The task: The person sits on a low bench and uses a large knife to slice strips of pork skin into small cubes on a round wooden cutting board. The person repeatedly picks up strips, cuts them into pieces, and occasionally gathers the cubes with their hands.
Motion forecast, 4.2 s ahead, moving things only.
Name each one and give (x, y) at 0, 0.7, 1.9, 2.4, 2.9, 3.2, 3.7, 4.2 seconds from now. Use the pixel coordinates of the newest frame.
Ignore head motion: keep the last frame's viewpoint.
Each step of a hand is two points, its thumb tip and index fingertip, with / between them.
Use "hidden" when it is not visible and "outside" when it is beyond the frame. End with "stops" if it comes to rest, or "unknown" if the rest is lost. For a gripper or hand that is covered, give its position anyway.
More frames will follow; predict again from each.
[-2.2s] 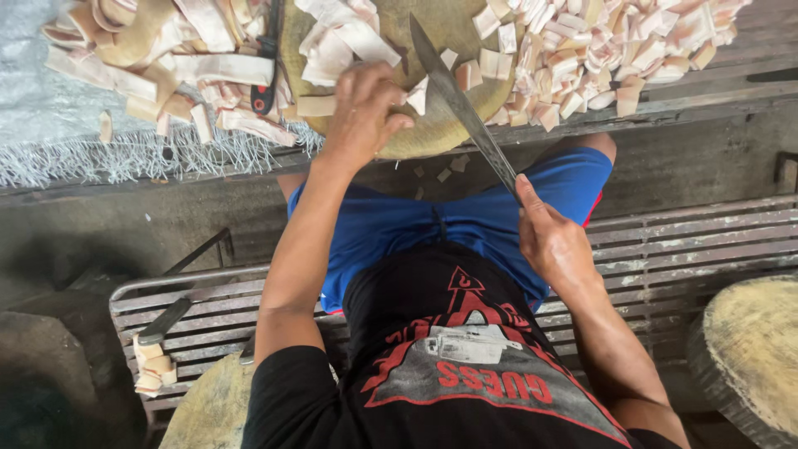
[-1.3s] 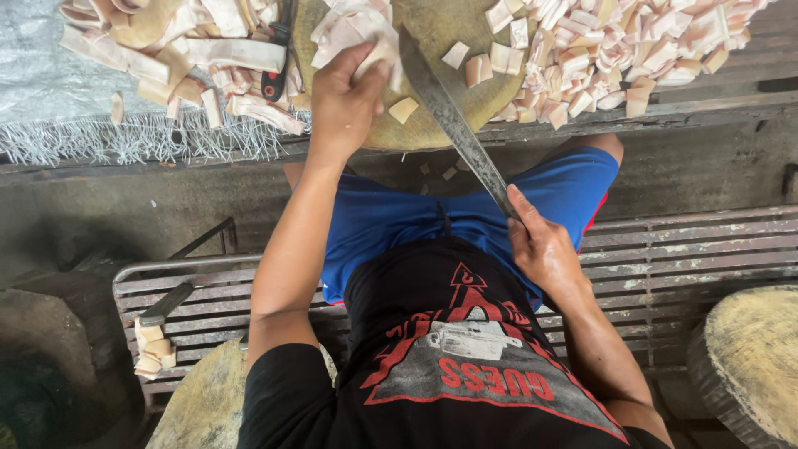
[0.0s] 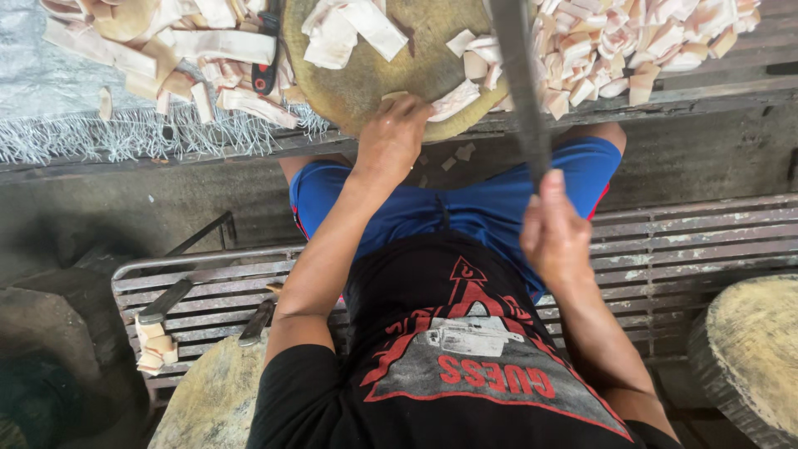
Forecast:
large knife with wooden handle: (526, 100) (483, 94) (444, 159) outside (573, 31) (525, 65) (533, 85) (522, 85)
long flat pork skin strip: (370, 24) (370, 24) (370, 24) (370, 24) outside outside (479, 90) (469, 79)
left hand: (420, 119)/(430, 111) (418, 131)/(419, 104) (308, 58)/(307, 15) (476, 39)/(476, 0) (378, 8)/outside (395, 19)/(389, 5) (439, 106)/(451, 63) (436, 104)/(452, 83)
right hand: (534, 196)/(548, 159) (526, 192)/(528, 151) (521, 229)/(510, 193) (645, 22)/outside (574, 94)/(592, 38) (533, 129)/(547, 78) (540, 157)/(557, 109) (539, 162)/(553, 118)

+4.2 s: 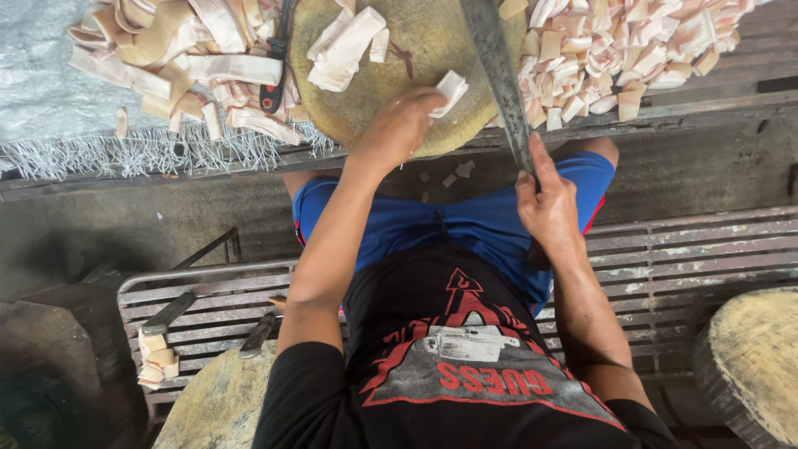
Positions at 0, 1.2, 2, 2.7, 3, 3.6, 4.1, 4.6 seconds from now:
large knife with wooden handle: (509, 100) (468, 104) (528, 100) (447, 123) (505, 109) (444, 151) (512, 61) (526, 91)
long flat pork skin strip: (446, 95) (418, 120) (415, 119) (410, 121) (404, 122) hidden hidden hidden
wide pork skin strip: (339, 59) (339, 59) (339, 59) (339, 59) (339, 59) (336, 46) (347, 48) (451, 98)
left hand: (429, 119)/(443, 99) (385, 154)/(392, 133) (392, 145)/(406, 130) (396, 140)/(412, 126) (407, 134)/(409, 127) (344, 69)/(317, 30) (346, 49)/(337, 40) (441, 101)/(433, 98)
right hand: (528, 172)/(539, 130) (521, 202)/(519, 159) (533, 196)/(546, 166) (501, 206)/(496, 165) (520, 206)/(531, 173) (506, 212)/(498, 178) (535, 137)/(541, 97) (545, 166)/(559, 124)

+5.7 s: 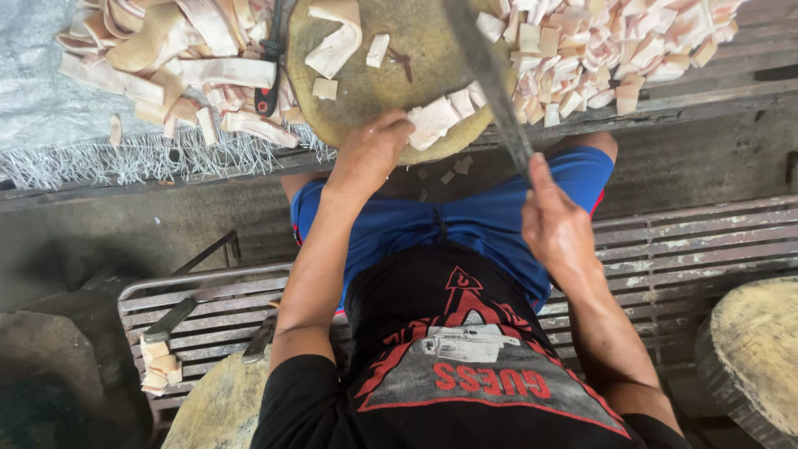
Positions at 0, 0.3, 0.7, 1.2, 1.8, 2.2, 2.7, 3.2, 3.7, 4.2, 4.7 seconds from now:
large knife with wooden handle: (494, 90) (470, 109) (558, 107) (479, 123) (504, 74) (515, 88) (560, 96) (497, 107) (459, 126) (449, 130) (449, 128)
long curved pork skin strip: (339, 35) (339, 35) (339, 35) (339, 35) (344, 37) (451, 125) (447, 118) (445, 117) (434, 122) (420, 130) (413, 130)
left hand: (405, 140)/(411, 129) (407, 134)/(416, 126) (409, 133)/(416, 126) (379, 100)/(375, 83) (364, 56)/(359, 39) (426, 132)/(426, 115) (402, 159)/(394, 122) (404, 150)/(399, 117) (409, 149)/(406, 121) (414, 145)/(410, 120) (421, 148)/(408, 126)
right hand: (535, 199)/(539, 158) (519, 204)/(526, 165) (539, 205)/(559, 173) (521, 214)/(523, 176) (539, 153)/(541, 111) (543, 166)/(548, 127) (555, 196)/(575, 164) (531, 204)/(535, 167) (519, 209)/(518, 169) (511, 216)/(504, 178) (508, 212)/(504, 174)

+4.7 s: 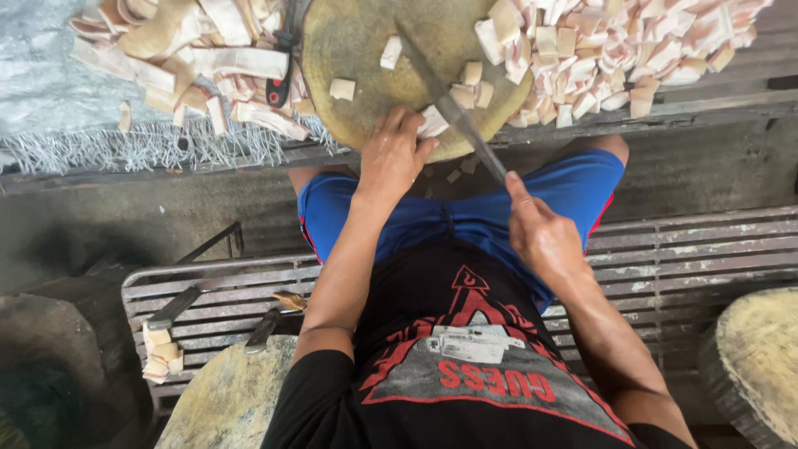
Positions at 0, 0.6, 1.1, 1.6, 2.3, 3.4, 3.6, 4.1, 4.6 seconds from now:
large knife with wooden handle: (461, 122) (479, 116) (530, 26) (438, 4) outside outside outside outside (468, 3)
left hand: (431, 142)/(418, 119) (412, 143)/(400, 131) (424, 108)/(411, 102) (326, 65)/(307, 30) (146, 31)/(124, 6) outside outside outside outside
right hand: (518, 210)/(516, 171) (526, 215)/(524, 179) (559, 110)/(560, 69) (466, 41)/outside (162, 24)/outside outside outside outside (487, 77)/(519, 67)

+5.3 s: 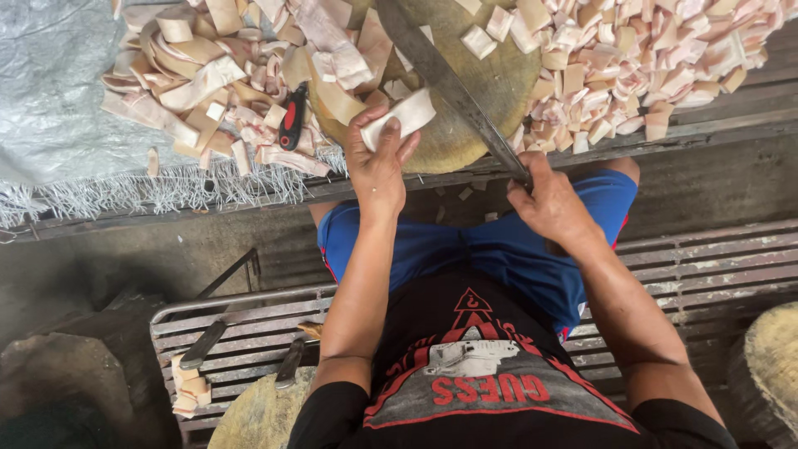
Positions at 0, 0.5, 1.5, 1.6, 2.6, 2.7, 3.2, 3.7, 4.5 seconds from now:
large knife with wooden handle: (471, 115) (562, 50) (287, 102) (286, 102) (534, 66) (420, 108) (406, 170) (629, 82) (565, 113)
honing steel with red and black handle: hidden hidden (272, 82) (272, 79) (393, 177) (361, 155) (383, 132) (398, 187) (474, 153)
long rectangular pork skin strip: (399, 120) (455, 79) (443, 90) stops
left hand: (395, 122)/(385, 111) (436, 91)/(422, 75) (284, 95)/(268, 80) (285, 91)/(267, 75) (347, 237)/(346, 224) (341, 215)/(337, 207) (372, 194)/(361, 203) (377, 249)/(381, 249) (445, 206)/(435, 200)
right hand: (515, 185)/(527, 160) (574, 108)/(582, 96) (317, 137)/(317, 140) (317, 138)/(315, 139) (495, 133)/(486, 148) (463, 184)/(466, 197) (471, 212)/(485, 211) (628, 155)/(632, 164) (550, 185)/(544, 196)

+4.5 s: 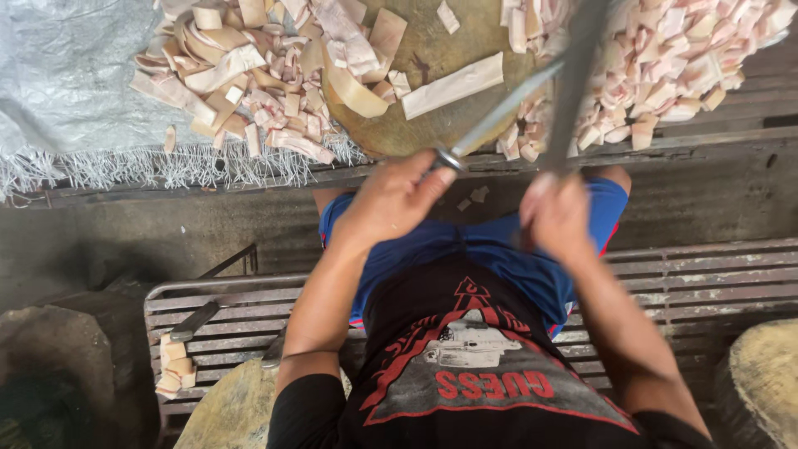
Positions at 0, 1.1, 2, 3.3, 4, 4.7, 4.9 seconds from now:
large knife with wooden handle: (570, 94) (738, 76) (419, 125) (571, 101) (552, 98) (503, 109) (540, 96)
honing steel with red and black handle: (480, 130) (468, 156) (341, 88) (307, 89) stops
long rectangular pork skin strip: (453, 86) (453, 86) (453, 86) (492, 97) (471, 119) stops
left hand: (450, 177)/(440, 173) (418, 206)/(420, 202) (345, 125)/(349, 137) (482, 112)/(479, 82) (443, 149)/(445, 115) stops
right hand: (553, 168)/(547, 181) (686, 123)/(682, 126) (469, 195)/(480, 197) (570, 173)/(594, 134) (572, 191)/(583, 154) (551, 195)/(554, 157) (558, 190)/(569, 154)

